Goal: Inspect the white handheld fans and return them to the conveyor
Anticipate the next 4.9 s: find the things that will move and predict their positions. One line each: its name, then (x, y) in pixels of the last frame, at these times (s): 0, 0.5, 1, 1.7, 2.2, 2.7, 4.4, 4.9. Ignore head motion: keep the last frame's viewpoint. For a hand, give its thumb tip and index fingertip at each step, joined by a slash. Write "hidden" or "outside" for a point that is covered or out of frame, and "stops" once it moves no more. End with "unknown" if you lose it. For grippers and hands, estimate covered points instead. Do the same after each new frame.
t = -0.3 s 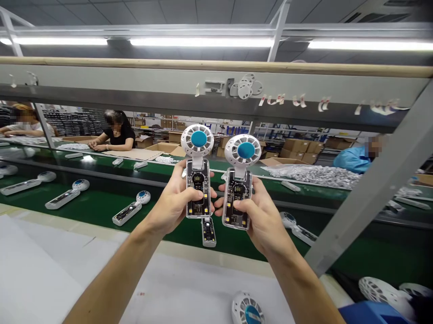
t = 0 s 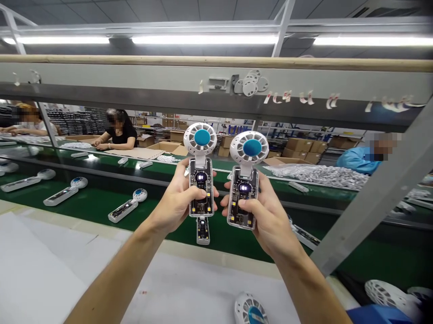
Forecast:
white handheld fan with blue hub: (200, 171) (194, 170) (196, 171) (203, 175) (186, 186) (93, 204) (170, 214) (170, 214)
white handheld fan with blue hub: (246, 180) (242, 183) (247, 181) (250, 181) (286, 193) (351, 214) (215, 213) (215, 213)
white handheld fan with blue hub: hidden hidden hidden hidden hidden hidden (162, 189) (184, 161)
left hand: (211, 192)/(201, 162) (206, 194)/(196, 161) (208, 192)/(200, 167) (214, 196)/(208, 170) (209, 182)/(200, 175) (129, 172)/(117, 175) (166, 191)/(164, 192) (189, 174)/(188, 161)
right hand: (237, 199)/(242, 169) (234, 204)/(237, 168) (241, 200)/(243, 168) (246, 194)/(246, 170) unknown

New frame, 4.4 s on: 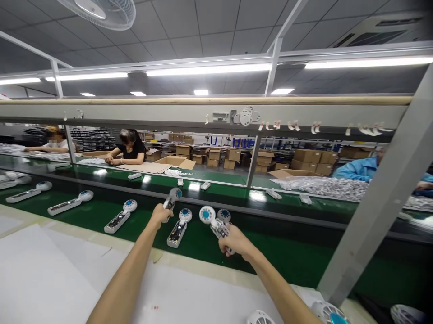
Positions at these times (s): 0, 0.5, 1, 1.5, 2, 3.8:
white handheld fan with blue hub: (171, 202) (194, 177) (214, 189) (215, 190) (214, 189) (146, 198)
white handheld fan with dark blue hub: hidden (252, 192) (257, 192) (256, 193) (257, 195) (264, 212)
left hand: (175, 204)/(174, 205) (199, 189)/(198, 177) (225, 205)/(213, 180) (225, 206)/(211, 179) (224, 208)/(210, 178) (180, 182)/(174, 189)

